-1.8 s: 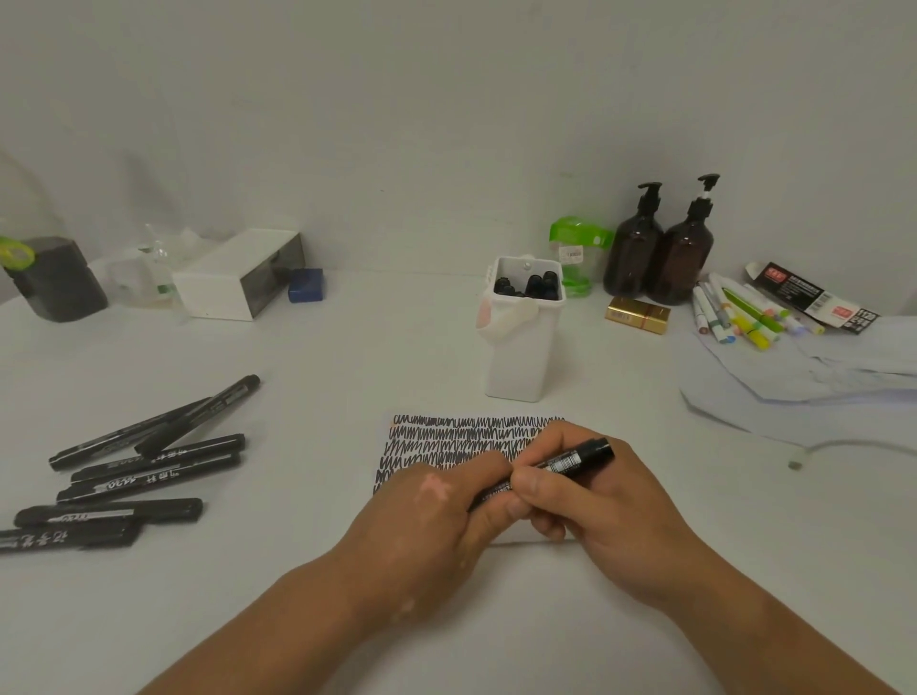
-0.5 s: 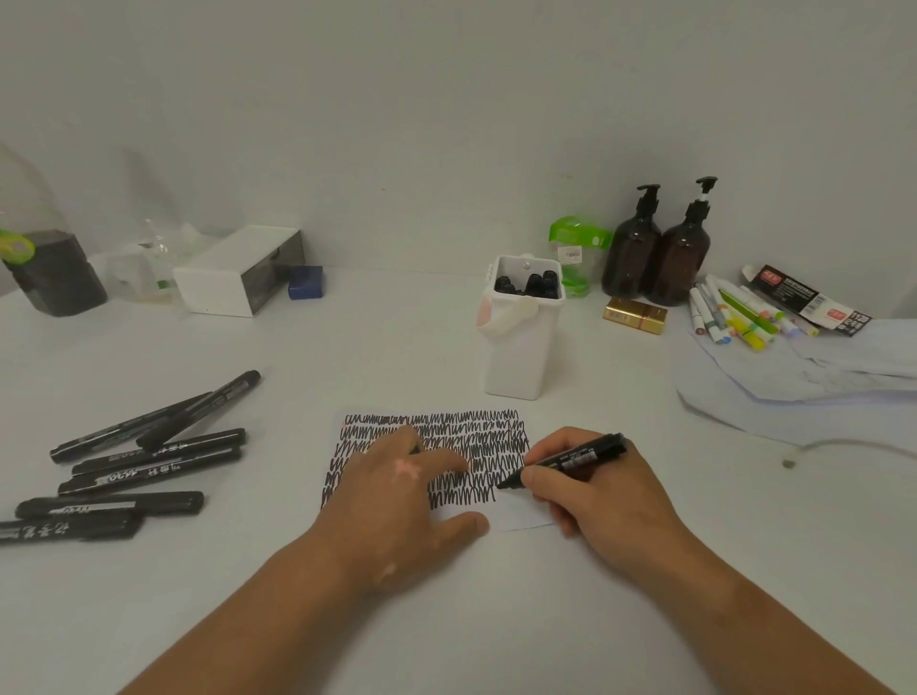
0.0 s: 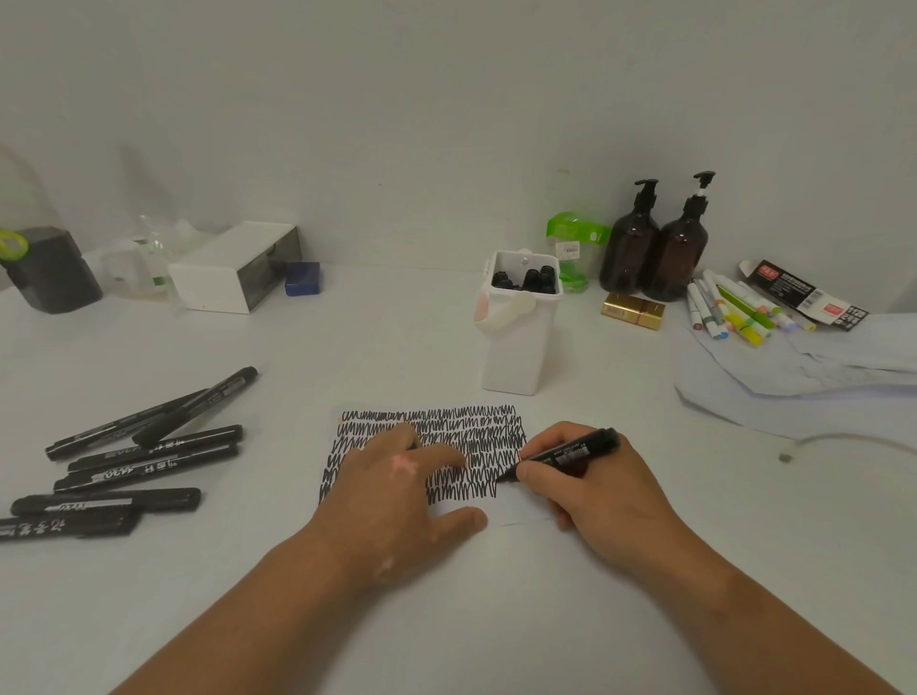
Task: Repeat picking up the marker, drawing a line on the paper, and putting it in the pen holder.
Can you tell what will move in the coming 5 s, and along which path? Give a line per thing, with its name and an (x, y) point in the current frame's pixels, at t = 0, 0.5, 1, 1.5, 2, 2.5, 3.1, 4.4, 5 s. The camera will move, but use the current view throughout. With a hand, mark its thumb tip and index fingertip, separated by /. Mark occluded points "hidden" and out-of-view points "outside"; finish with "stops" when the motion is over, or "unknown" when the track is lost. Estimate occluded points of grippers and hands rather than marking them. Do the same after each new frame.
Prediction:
black marker: (560, 456) (567, 453) (607, 424) (587, 421) (530, 440) (513, 445) (511, 443) (505, 450) (636, 231)
left hand: (488, 511)/(468, 453) (489, 513)/(469, 454) (447, 462)/(451, 416) (453, 451)/(455, 425) (474, 464)/(476, 434) (472, 421)/(461, 445) (475, 434)/(463, 437) (492, 476)/(489, 460) (400, 411)/(398, 416)
right hand: (521, 469)/(527, 467) (525, 466)/(530, 463) (564, 426)/(579, 433) (586, 412)/(581, 421) (545, 446)/(533, 432) (525, 447)/(530, 450) (522, 444)/(536, 448) (549, 432)/(538, 425) (716, 188)/(703, 191)

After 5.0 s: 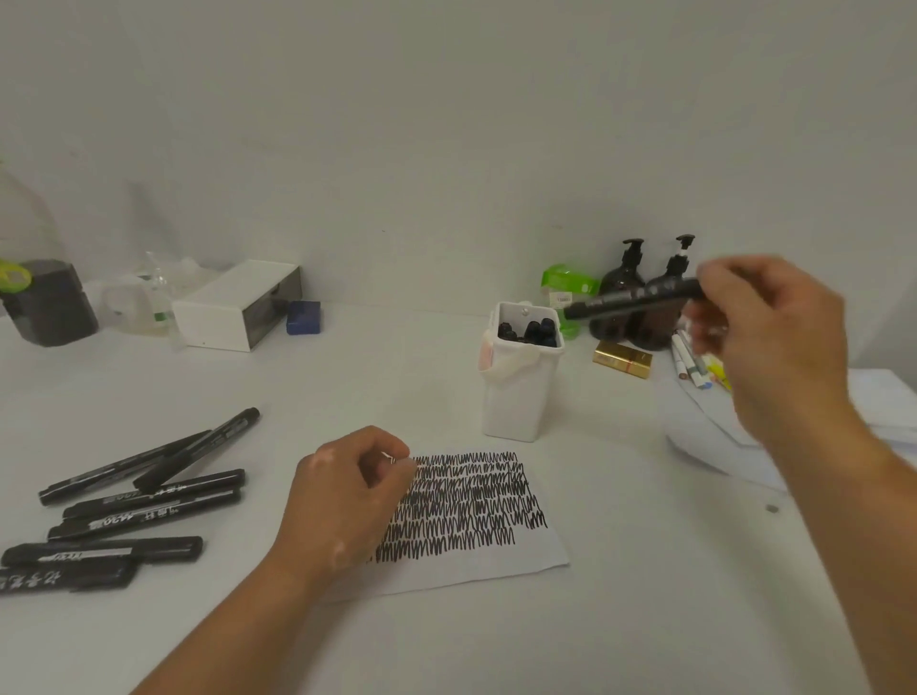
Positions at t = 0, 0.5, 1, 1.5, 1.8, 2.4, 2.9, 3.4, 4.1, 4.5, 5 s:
black marker: (638, 298) (540, 295) (533, 329) hidden hidden hidden hidden hidden hidden hidden hidden
black marker: (54, 577) (54, 577) (54, 577) (54, 577) (54, 577) (54, 577) (61, 569) (206, 494) (276, 508) (328, 486) (484, 480)
black marker: (103, 552) (103, 552) (103, 552) (103, 552) (103, 552) (103, 552) (118, 549) (235, 486) (311, 486) stops
black marker: (199, 449) (199, 449) (199, 449) (199, 449) (199, 449) (199, 449) (199, 449) (275, 421) (343, 417) stops
black marker: (119, 469) (119, 469) (119, 469) (119, 469) (119, 469) (119, 469) (119, 469) (205, 440) (279, 448) stops
black marker: (156, 494) (156, 494) (156, 494) (156, 494) (156, 494) (156, 494) (156, 494) (236, 458) (304, 456) stops
black marker: (145, 516) (145, 516) (145, 516) (145, 516) (145, 516) (145, 516) (145, 516) (230, 471) (303, 471) stops
left hand: (410, 459)/(409, 464) (403, 461)/(403, 468) (406, 462)/(406, 471) (407, 462)/(408, 471) (407, 463)/(408, 471) (345, 513)/(359, 508) (91, 579)/(110, 477) (250, 505)/(252, 421) (287, 515)/(283, 503) (336, 499)/(335, 482) (471, 492)/(471, 467)
right hand: (708, 266)/(698, 268) (543, 253)/(541, 257) (538, 305)/(543, 300) (556, 288)/(563, 302) (549, 456)/(561, 455) (513, 528)/(525, 521) (498, 544)/(507, 530) (499, 540)/(507, 523) (517, 555)/(518, 545) (521, 541)/(525, 536) (514, 517)/(514, 499)

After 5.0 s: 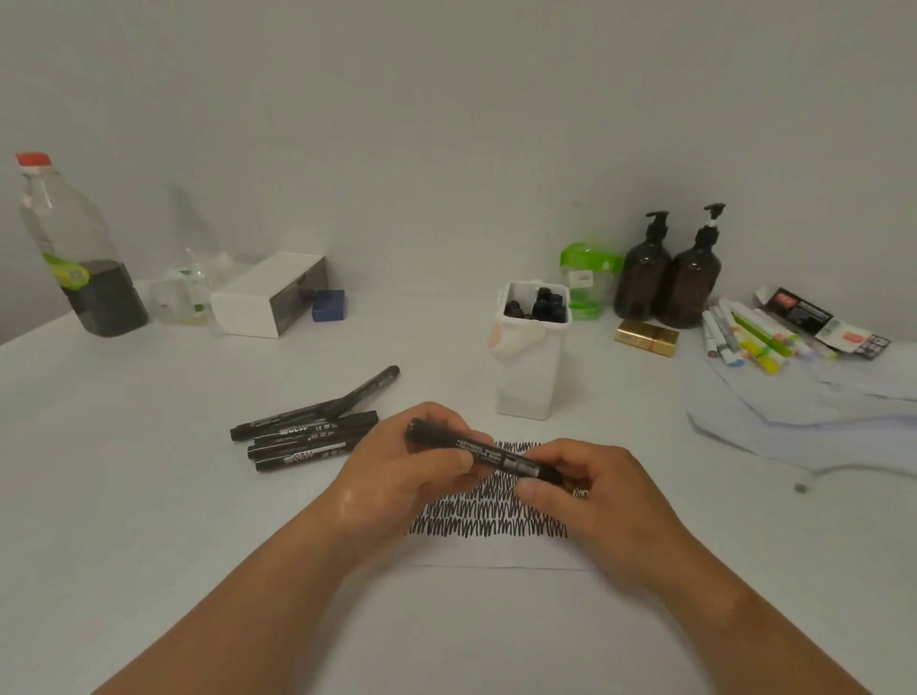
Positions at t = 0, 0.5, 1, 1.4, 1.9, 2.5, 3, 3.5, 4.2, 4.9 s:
black marker: (484, 451) (523, 476) (529, 475) (560, 460) (624, 472) (623, 493) (627, 485) (639, 481) (571, 441) (536, 456)
left hand: (469, 462)/(470, 439) (513, 479)/(545, 453) (523, 486)/(517, 500) (528, 509)/(509, 463) (524, 546)/(507, 475) (524, 547)/(507, 477) (525, 544)/(507, 477) (526, 546)/(505, 478) (460, 471)/(476, 446) (474, 452)/(481, 455)
right hand: (513, 487)/(514, 470) (511, 482)/(505, 471) (517, 475)/(513, 483) (551, 456)/(557, 463) (586, 488)/(581, 481) (585, 514)/(582, 506) (582, 499)/(590, 498) (600, 497)/(603, 500) (564, 427)/(571, 448) (531, 468)/(542, 450)

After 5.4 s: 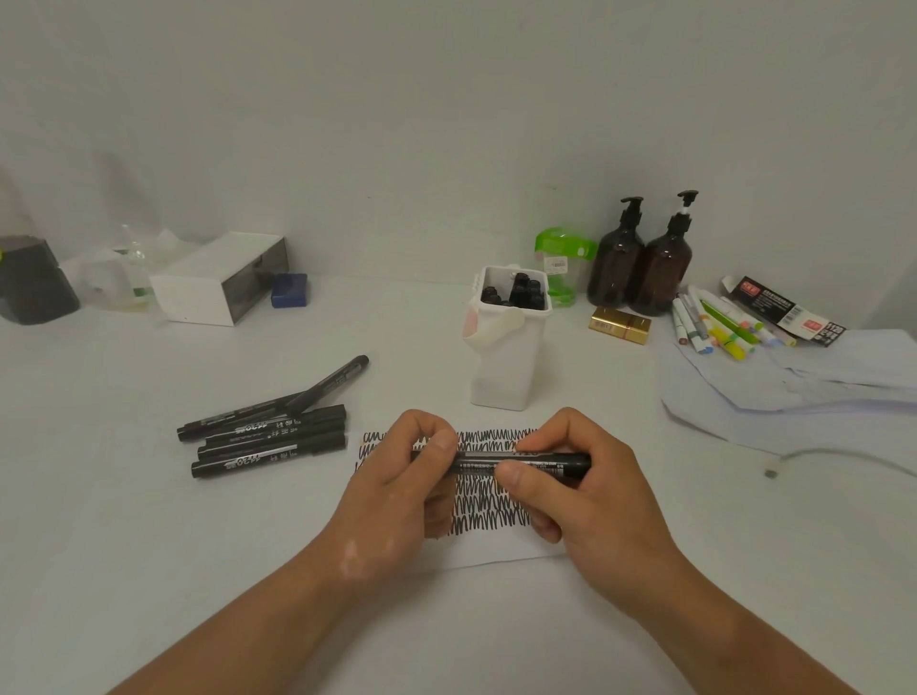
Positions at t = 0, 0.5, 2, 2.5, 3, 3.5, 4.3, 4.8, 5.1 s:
black marker: (502, 463) (505, 464) (626, 311) (512, 256) (509, 294) hidden hidden hidden hidden
black marker: (269, 456) (269, 456) (269, 456) (269, 456) (269, 456) (269, 456) (270, 454) (372, 433) (490, 444)
left hand: (456, 427)/(444, 463) (457, 429)/(449, 458) (430, 436)/(430, 428) (417, 436)/(419, 434) (418, 434)/(420, 435) (418, 440)/(419, 444) (270, 469)/(288, 451) (384, 416)/(385, 391) (485, 453)/(481, 427)
right hand: (502, 471)/(527, 462) (504, 468)/(533, 465) (684, 297)/(688, 297) (505, 224)/(510, 220) (499, 266)/(519, 268) (561, 394)/(566, 399) (543, 461)/(548, 460) (540, 470)/(549, 474) (513, 505)/(522, 466)

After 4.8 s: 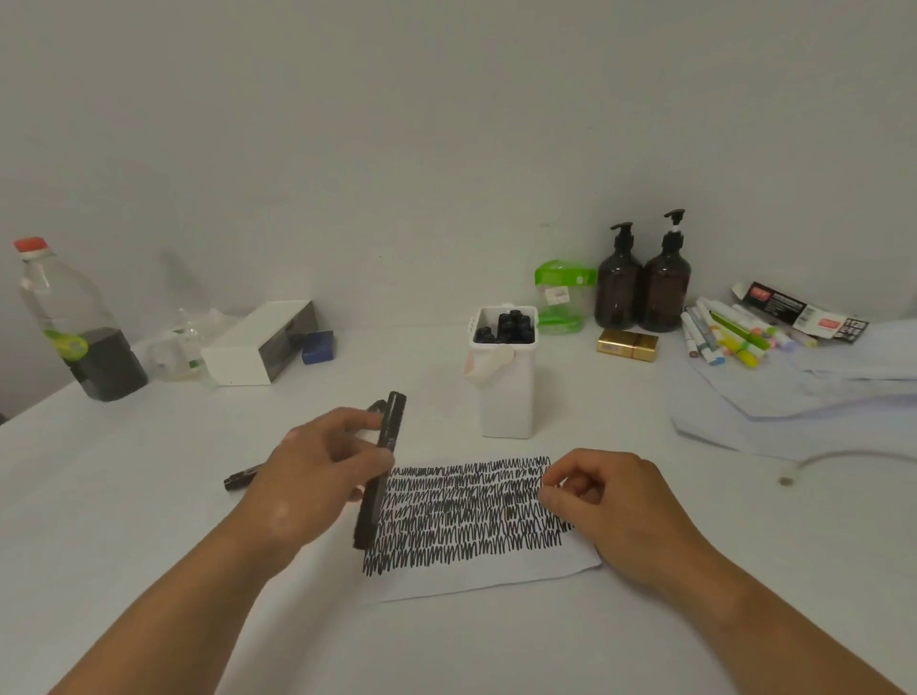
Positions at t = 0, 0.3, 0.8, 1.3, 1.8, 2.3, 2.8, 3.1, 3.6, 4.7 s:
black marker: (380, 470) (482, 470) (495, 497) (519, 496) (535, 489) (584, 470) (578, 485) (578, 485) (584, 483) (563, 463)
left hand: (390, 453)/(389, 431) (479, 480)/(475, 457) (487, 511)/(499, 480) (518, 517)/(515, 531) (534, 536)/(529, 510) (495, 549)/(478, 494) (491, 548)/(473, 493) (491, 548)/(473, 495) (494, 549)/(473, 496) (470, 508)/(479, 480)
right hand: (538, 493)/(545, 496) (504, 526)/(516, 490) (515, 504)/(517, 487) (497, 499)/(505, 506) (522, 491)/(532, 498) (550, 489)/(552, 487) (545, 508)/(548, 507) (548, 506)/(550, 505) (556, 504)/(561, 508) (568, 460)/(564, 466)

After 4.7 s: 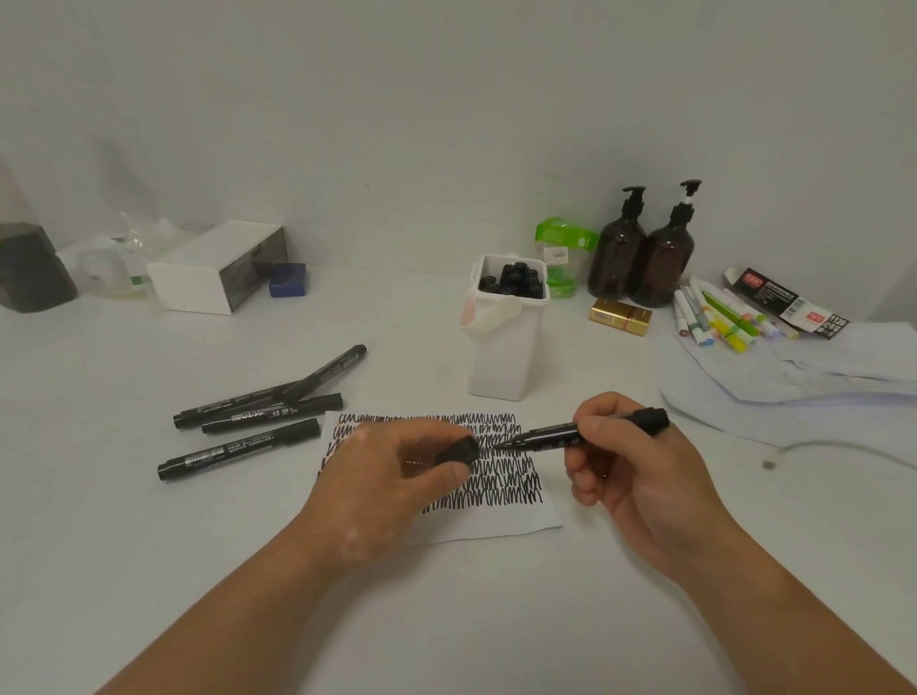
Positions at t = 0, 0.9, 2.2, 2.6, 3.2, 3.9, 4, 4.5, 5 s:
black marker: (583, 431) (517, 453) (484, 471) (577, 396) (518, 221) (498, 281) (497, 281) hidden hidden
left hand: (464, 470)/(478, 441) (473, 439)/(470, 459) (492, 484)/(506, 456) (441, 438)/(442, 430) (417, 422)/(419, 416) (420, 422)/(423, 417) (421, 422)/(424, 419) (421, 423)/(424, 421) (431, 446)/(437, 447)
right hand: (580, 428)/(577, 434) (522, 458)/(527, 452) (519, 462)/(510, 433) (641, 379)/(626, 382) (527, 178)/(524, 181) (502, 247)/(511, 258) (505, 249)/(508, 263) (546, 370)/(550, 370) (529, 460)/(537, 459)

